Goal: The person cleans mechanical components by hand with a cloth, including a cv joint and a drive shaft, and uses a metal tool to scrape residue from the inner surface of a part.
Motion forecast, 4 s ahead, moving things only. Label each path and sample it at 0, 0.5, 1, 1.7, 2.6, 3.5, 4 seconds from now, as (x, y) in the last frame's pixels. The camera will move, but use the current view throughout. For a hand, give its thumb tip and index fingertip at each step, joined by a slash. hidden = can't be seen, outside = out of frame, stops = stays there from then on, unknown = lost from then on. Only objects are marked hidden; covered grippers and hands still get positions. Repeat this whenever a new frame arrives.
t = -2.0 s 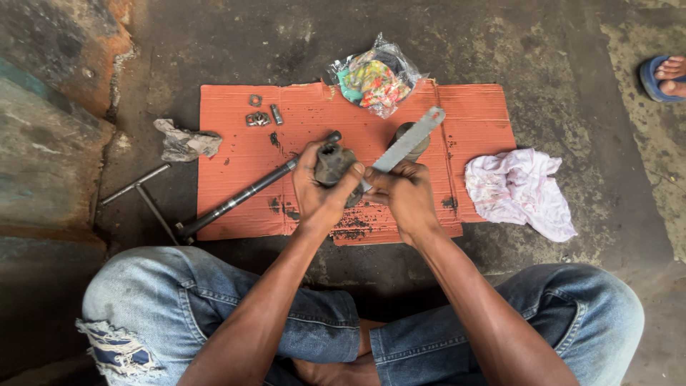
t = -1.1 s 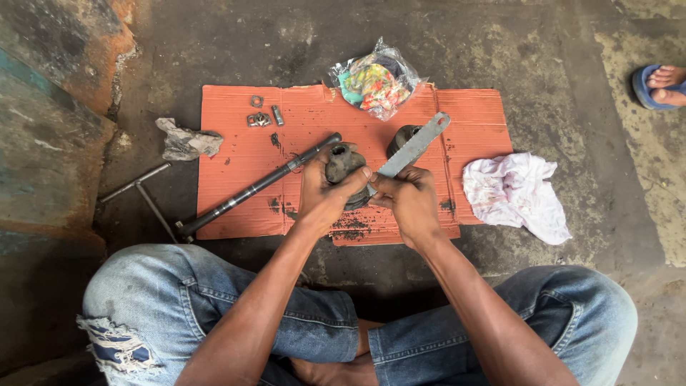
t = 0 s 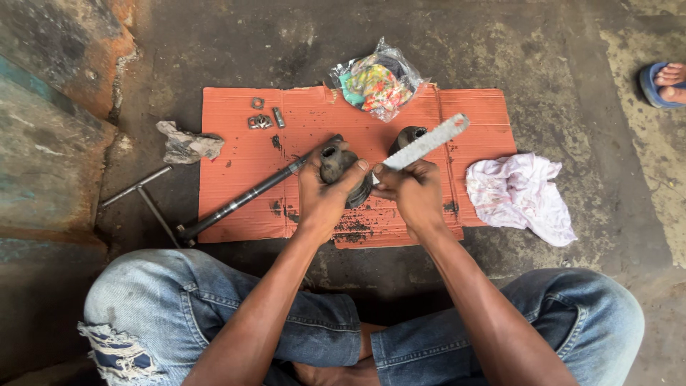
flat metal saw blade: (421, 146) (425, 149) (408, 154) (406, 156) (412, 153) (410, 155) (407, 155)
left hand: (361, 165)/(347, 146) (352, 186)/(351, 139) (362, 172)/(347, 157) (362, 166)/(336, 155) (357, 169)/(346, 155) (371, 177)/(355, 162) (368, 165)/(352, 166)
right hand: (379, 168)/(375, 170) (394, 150)/(383, 166) (375, 166)/(370, 180) (371, 162)/(366, 178) (378, 165)/(375, 177) (379, 169)/(372, 174) (379, 162)/(376, 182)

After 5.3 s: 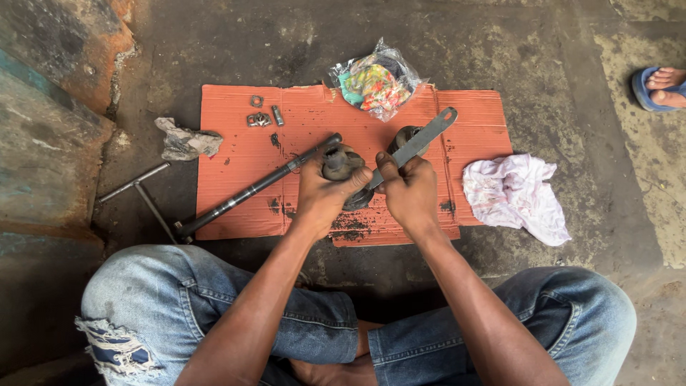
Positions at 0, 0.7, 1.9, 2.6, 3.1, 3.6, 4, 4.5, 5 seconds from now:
flat metal saw blade: (413, 147) (408, 147) (404, 149) (409, 150) (404, 151) stops
left hand: (368, 171)/(353, 156) (358, 168)/(349, 152) (359, 177)/(356, 165) (367, 182)/(361, 171) (362, 172)/(354, 169) (365, 171)/(359, 172) (366, 168)/(348, 166) stops
right hand: (381, 154)/(376, 176) (381, 154)/(380, 175) (374, 162)/(375, 184) (376, 166)/(371, 181) (374, 166)/(372, 183) (374, 170)/(371, 186) (373, 168)/(371, 185) (372, 167)/(372, 184) (377, 168)/(374, 177)

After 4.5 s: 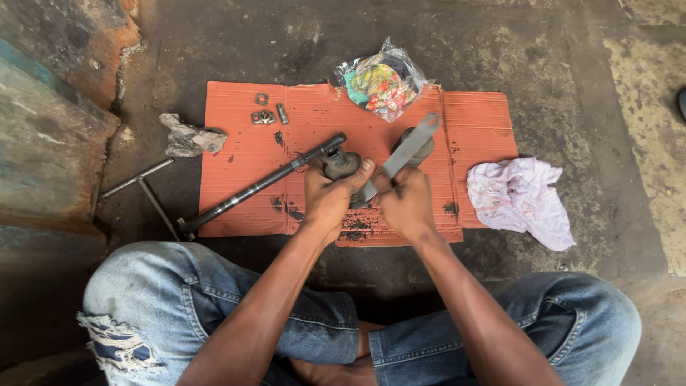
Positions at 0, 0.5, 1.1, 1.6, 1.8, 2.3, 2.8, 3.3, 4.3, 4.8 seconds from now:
black ribbed rubber CV boot: (344, 174) (344, 174) (348, 178) (342, 174) (339, 173) (341, 173) (341, 173) (346, 173) (348, 177) (357, 183)
flat metal saw blade: (403, 155) (407, 154) (416, 149) (409, 152) (408, 153) (406, 162) (409, 159) (413, 152) (409, 148) (425, 142)
left hand: (371, 164)/(355, 169) (372, 171)/(353, 168) (372, 179)/(344, 157) (369, 166)/(330, 156) (369, 162)/(328, 155) (369, 163)/(332, 156) (371, 161)/(330, 153) (371, 168)/(342, 154) (372, 168)/(352, 166) (365, 176)/(367, 168)
right hand: (376, 167)/(376, 183) (382, 168)/(378, 176) (379, 161)/(373, 179) (377, 170)/(370, 176) (374, 170)/(370, 181) (380, 167)/(373, 181) (376, 169)/(371, 188) (380, 165)/(383, 185) (380, 162)/(382, 178) (394, 156)/(394, 172)

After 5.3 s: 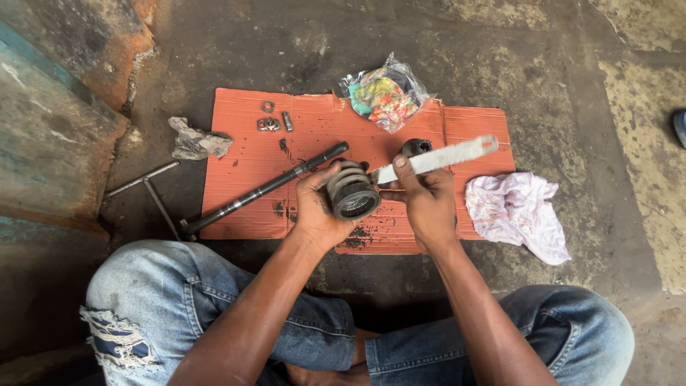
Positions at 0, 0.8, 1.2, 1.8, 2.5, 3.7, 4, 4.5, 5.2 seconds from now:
flat metal saw blade: (434, 160) (430, 175) (431, 174) (429, 179) (427, 176) (411, 189) (431, 175) (429, 177) (439, 174)
left hand: (334, 162)/(360, 165) (342, 173)/(360, 167) (346, 171)/(360, 166) (344, 169)/(359, 165) (367, 173)/(368, 175) (369, 165)/(360, 172) (363, 163)/(360, 170) (364, 172)/(364, 169) (356, 168)/(362, 163)
right hand: (401, 161)/(389, 175) (397, 175)/(388, 179) (392, 177)/(384, 180) (389, 180)/(381, 181) (379, 186)/(379, 184) (379, 184)/(380, 188) (392, 175)/(390, 177) (377, 186)/(379, 188) (392, 177)/(393, 182)

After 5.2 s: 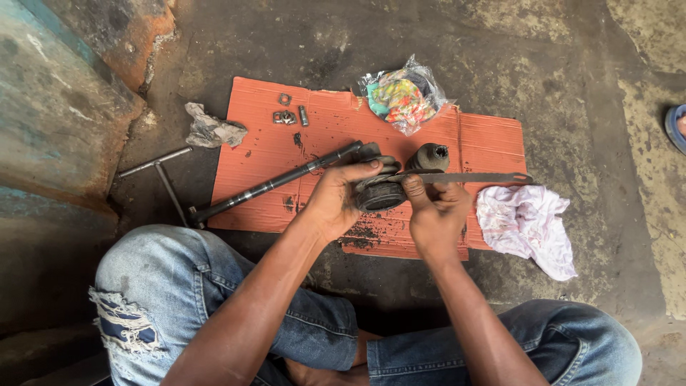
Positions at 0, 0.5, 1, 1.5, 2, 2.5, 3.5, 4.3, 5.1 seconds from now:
black ribbed rubber CV boot: (375, 180) (371, 181) (370, 185) (376, 189) (378, 189) (375, 197) (369, 189) (373, 188) (377, 187)
flat metal saw blade: (459, 177) (442, 180) (455, 176) (454, 184) (456, 175) (428, 182) (429, 182) (445, 176) (453, 176)
left hand: (377, 164)/(383, 160) (386, 165)/(372, 157) (380, 168)/(378, 168) (377, 165)/(382, 169) (380, 166)/(387, 171) (382, 173)/(393, 176) (382, 169)/(377, 168) (376, 165)/(383, 171) (382, 161)/(386, 169)
right hand: (411, 176)/(411, 181) (400, 183)/(398, 182) (401, 186)/(408, 174) (405, 177)/(407, 173) (405, 177)/(407, 177) (393, 187)/(392, 187) (391, 186)/(389, 183) (400, 178)/(400, 175) (411, 173)/(411, 179)

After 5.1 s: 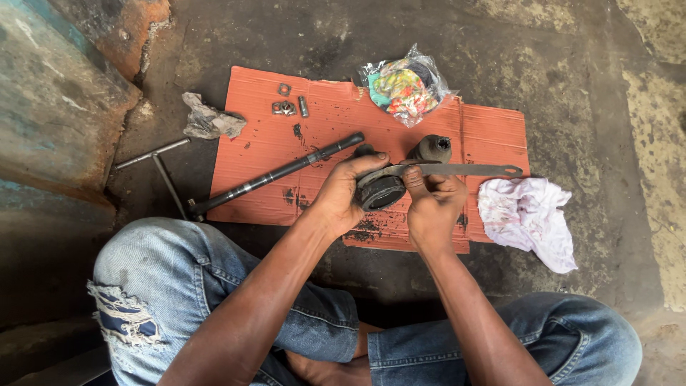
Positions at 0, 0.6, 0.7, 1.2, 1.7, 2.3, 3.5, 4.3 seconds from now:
black ribbed rubber CV boot: (376, 181) (377, 181) (375, 182) (379, 178) (375, 178) (376, 182) (368, 186) (360, 172)
flat metal saw blade: (452, 169) (455, 168) (452, 170) (458, 170) (456, 172) (460, 164) (417, 176) (416, 177)
left hand: (381, 155)/(384, 162) (381, 158)/(383, 163) (382, 161)/(381, 162) (378, 162)/(384, 159) (377, 162)/(378, 159) (371, 164)/(380, 165) (379, 171)/(373, 165) (372, 175)/(357, 150)
right hand: (410, 167)/(410, 173) (408, 169)/(408, 169) (401, 172)/(404, 171) (410, 171)/(411, 169) (406, 172)/(409, 168) (415, 168)/(410, 169) (388, 184)/(388, 182) (385, 191)/(384, 189)

